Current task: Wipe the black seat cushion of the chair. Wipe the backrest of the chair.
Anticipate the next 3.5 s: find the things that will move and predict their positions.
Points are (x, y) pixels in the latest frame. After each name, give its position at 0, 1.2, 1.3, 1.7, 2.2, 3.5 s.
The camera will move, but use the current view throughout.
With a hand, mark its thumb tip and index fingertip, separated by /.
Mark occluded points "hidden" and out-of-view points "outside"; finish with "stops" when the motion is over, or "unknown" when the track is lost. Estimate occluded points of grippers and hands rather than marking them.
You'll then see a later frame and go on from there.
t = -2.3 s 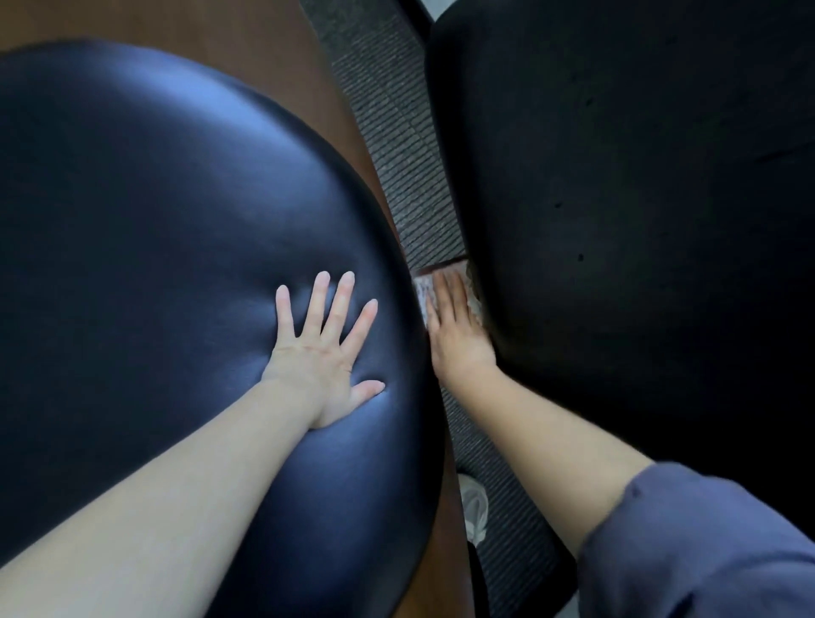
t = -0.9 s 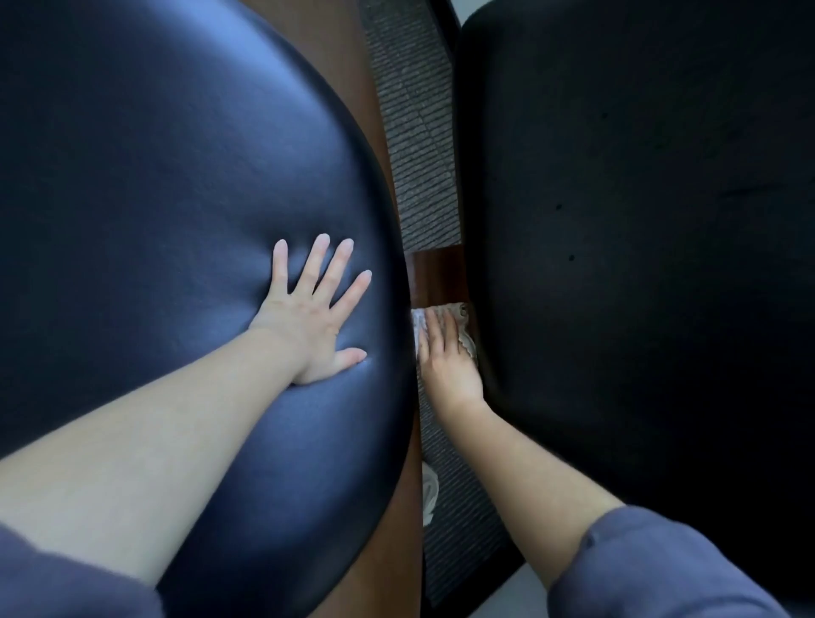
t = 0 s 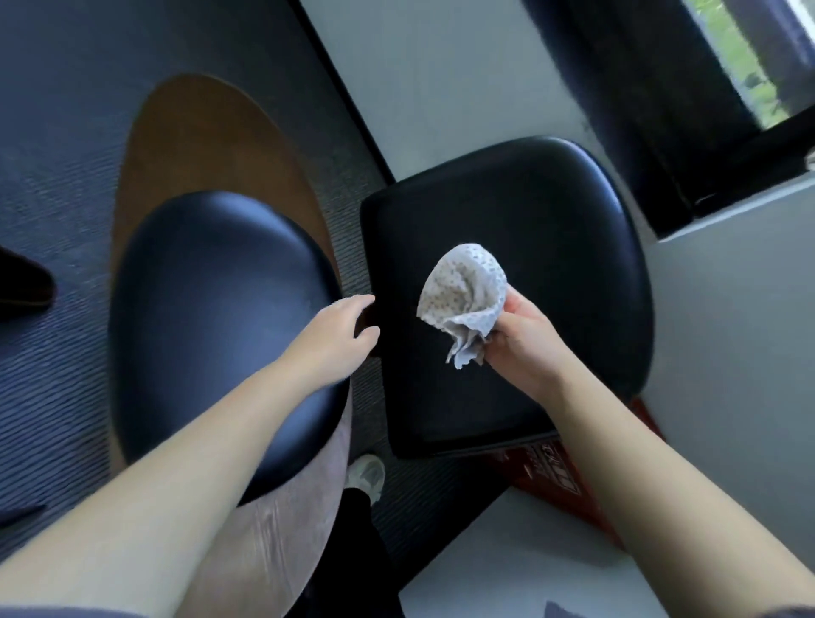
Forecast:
gray dotted cleaning cloth: (462, 299) (631, 323) (627, 322) (623, 320) (562, 164) (583, 165)
left hand: (373, 325)/(371, 292) (572, 299)/(573, 250) (580, 301)/(585, 252) (559, 289)/(572, 235) (523, 229)/(541, 181) (608, 191)/(605, 163)
right hand: (462, 325)/(450, 285) (628, 351)/(628, 303) (624, 350)/(621, 303) (624, 345)/(624, 302) (568, 180)/(563, 145) (640, 245)/(620, 251)

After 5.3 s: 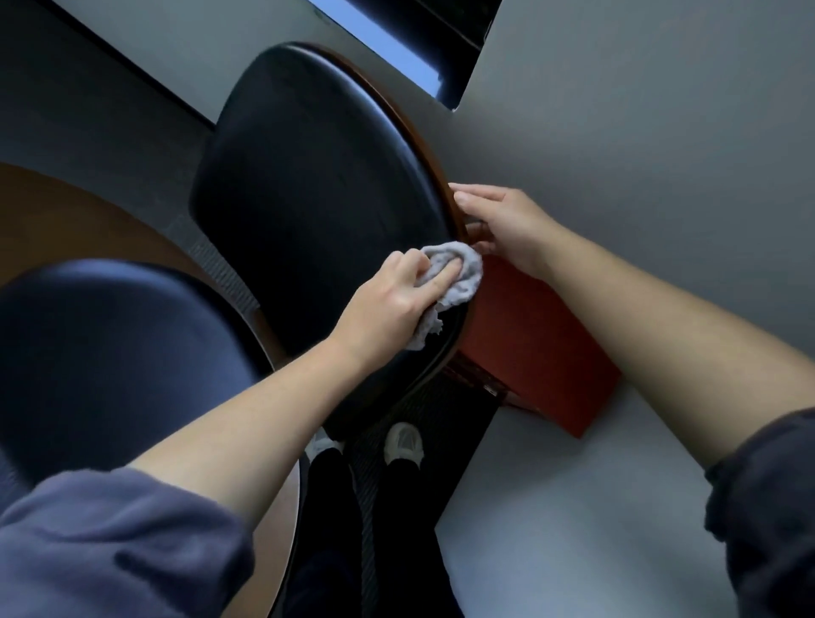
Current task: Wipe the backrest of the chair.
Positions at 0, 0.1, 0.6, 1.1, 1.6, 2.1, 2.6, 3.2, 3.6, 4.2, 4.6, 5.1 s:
gray dotted cleaning cloth: (446, 283) (446, 300) (321, 193) (278, 98) (302, 82) (366, 141) (356, 109) (433, 263) (443, 274) (448, 320) (342, 197) (261, 97)
left hand: (429, 288)/(455, 254) (421, 313)/(448, 280) (301, 183)/(306, 155) (262, 74)/(250, 53) (309, 81)/(287, 51) (360, 140)/(350, 101) (356, 121)/(332, 71) (414, 270)/(434, 220) (421, 286)/(437, 240) (433, 325)/(457, 296) (332, 195)/(343, 157) (253, 82)/(251, 83)
right hand: (454, 198)/(438, 187) (451, 203)/(439, 186) (398, 140)/(399, 102) (375, 89)/(357, 62) (381, 98)/(362, 69) (399, 106)/(374, 83) (409, 124)/(389, 101) (429, 165)/(416, 132) (440, 187)/(429, 155) (445, 206)/(435, 168) (386, 137)/(389, 91) (349, 78)/(330, 47)

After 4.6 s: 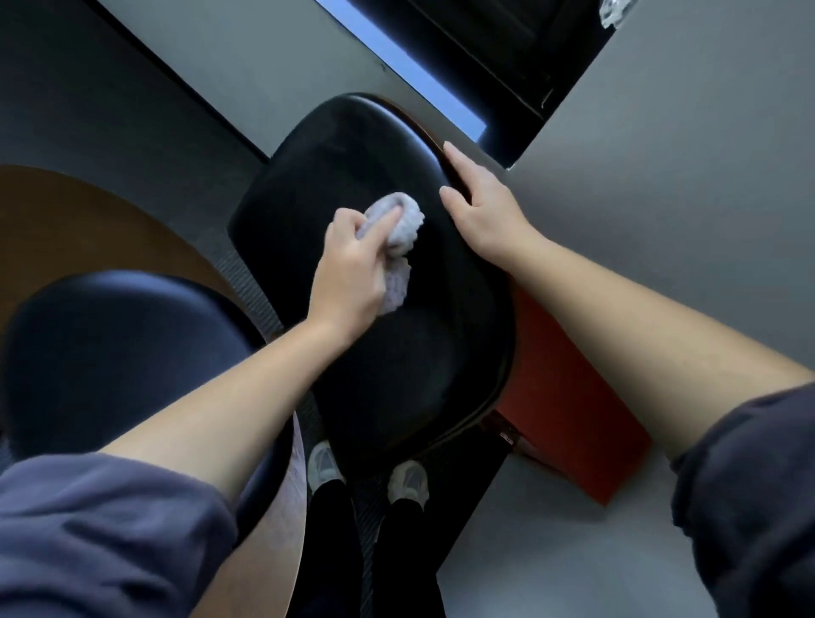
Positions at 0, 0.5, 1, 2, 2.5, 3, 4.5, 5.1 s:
gray dotted cleaning cloth: (395, 245) (321, 138) (377, 154) (271, 210) (251, 240) (258, 236) (254, 122) (245, 186)
left hand: (387, 243)/(400, 206) (316, 125)/(312, 124) (373, 164)/(353, 122) (243, 185)/(250, 202) (228, 218)/(232, 229) (239, 214)/(234, 222) (265, 141)/(222, 93) (215, 169)/(214, 150)
right hand: (443, 190)/(448, 146) (412, 132)/(396, 101) (414, 137)/(394, 103) (290, 117)/(293, 121) (288, 126)/(288, 116) (289, 128)/(288, 117) (251, 84)/(231, 92) (259, 162)/(266, 161)

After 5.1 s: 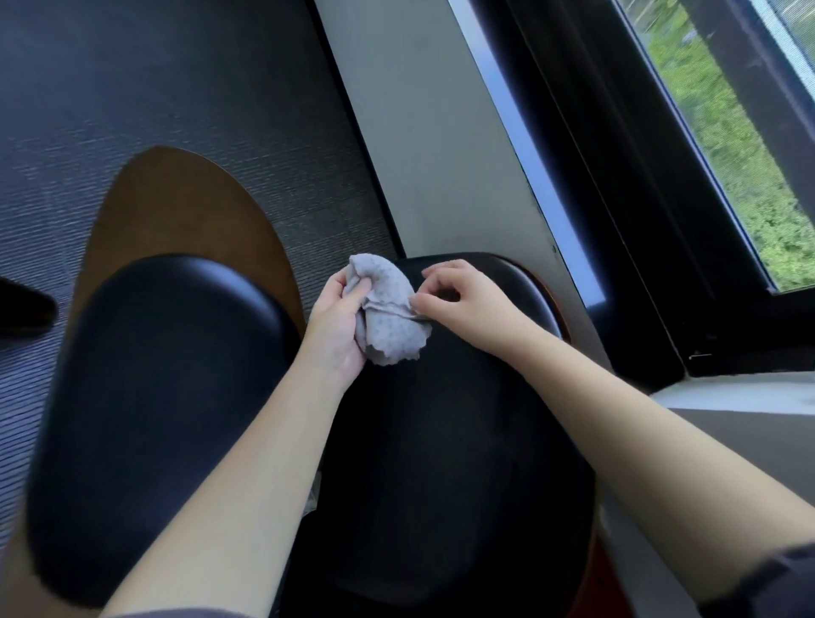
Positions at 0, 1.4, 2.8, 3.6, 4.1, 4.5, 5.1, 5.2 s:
gray dotted cleaning cloth: (387, 311) (445, 287) (359, 309) (345, 299) (427, 305) (434, 299) (486, 381) (480, 352)
left hand: (370, 281)/(378, 266) (450, 308)/(447, 277) (359, 315)/(351, 288) (344, 312)/(336, 284) (419, 331)/(416, 293) (429, 323)/(427, 283) (463, 388)/(489, 367) (455, 362)/(476, 333)
right hand: (413, 303)/(418, 301) (465, 260)/(456, 248) (415, 273)/(423, 244) (416, 276)/(420, 242) (428, 262)/(427, 241) (470, 255)/(461, 239) (481, 261)/(467, 244) (480, 260)/(467, 242)

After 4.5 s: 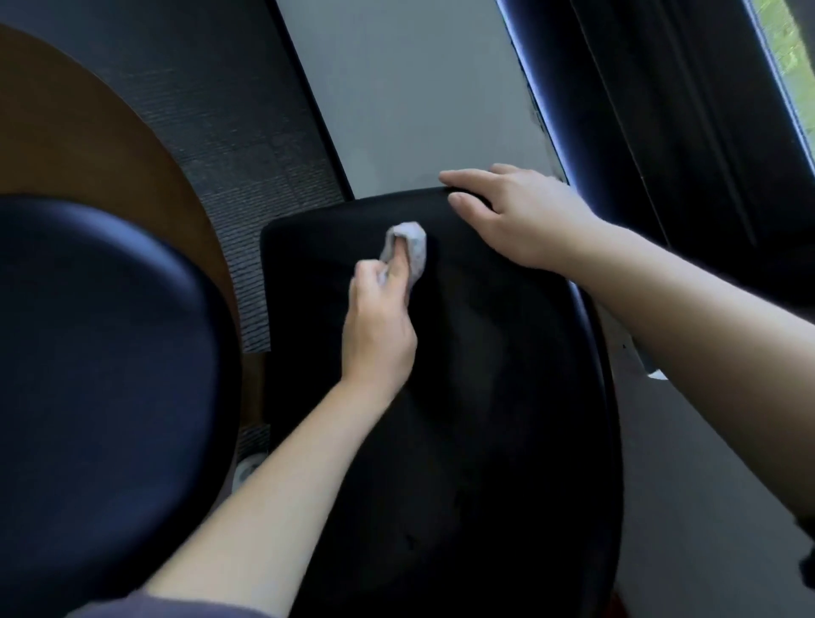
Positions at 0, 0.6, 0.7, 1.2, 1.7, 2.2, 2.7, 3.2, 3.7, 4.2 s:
gray dotted cleaning cloth: (405, 252) (480, 360) (469, 322) (335, 273) (263, 281) (352, 273) (400, 297) (373, 330) (450, 302) (451, 389)
left hand: (398, 285)/(395, 230) (448, 371)/(484, 342) (435, 336)/(466, 297) (328, 301)/(331, 280) (265, 301)/(261, 282) (349, 301)/(354, 263) (379, 282)/(383, 263) (336, 326)/(328, 322) (365, 399)/(376, 332) (357, 426)/(392, 353)
right hand: (456, 189)/(440, 167) (471, 197)/(450, 173) (470, 195)/(449, 171) (389, 189)/(385, 177) (363, 198)/(358, 182) (369, 195)/(369, 186) (488, 198)/(458, 168) (389, 321)/(357, 307) (497, 323)/(447, 302) (508, 405)/(458, 389)

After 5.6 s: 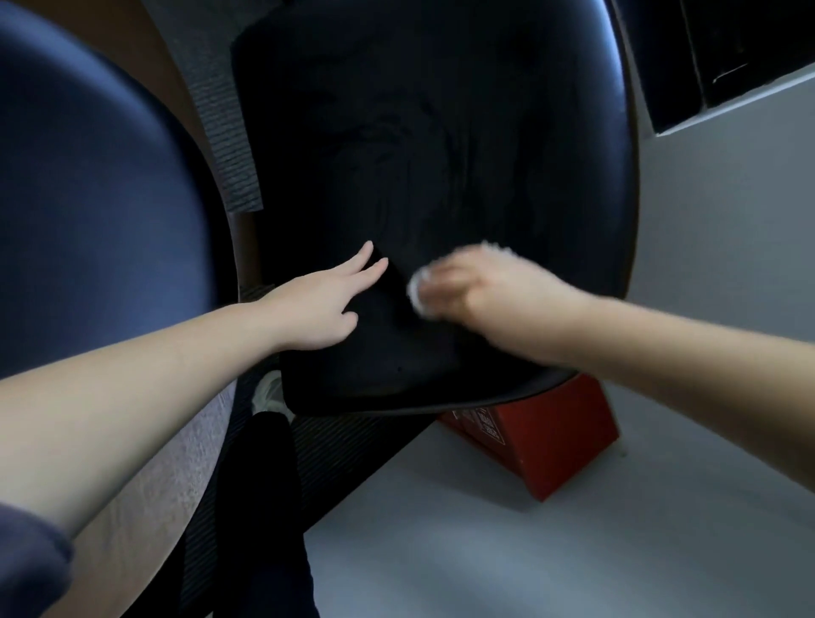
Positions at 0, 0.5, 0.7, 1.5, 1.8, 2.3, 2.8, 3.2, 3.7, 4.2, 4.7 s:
gray dotted cleaning cloth: (428, 289) (421, 248) (406, 123) (384, 193) (398, 181) (385, 346) (385, 362) (368, 375) (360, 331) (359, 142) (330, 204)
left hand: (344, 315)/(384, 258) (344, 306)/(381, 247) (340, 304)/(379, 248) (335, 330)/(364, 277) (338, 342)/(365, 289) (325, 374)/(357, 324) (310, 387)/(352, 339) (295, 396)/(339, 348) (300, 371)/(333, 321) (296, 323)/(329, 278) (297, 294)/(324, 241)
right hand: (451, 296)/(434, 297) (465, 256)/(445, 258) (436, 149)/(416, 141) (420, 210)/(403, 199) (426, 200)/(404, 189) (414, 362)/(399, 364) (419, 349)/(403, 367) (407, 364)/(384, 381) (388, 342)/(381, 347) (384, 159)/(380, 154) (345, 207)/(342, 210)

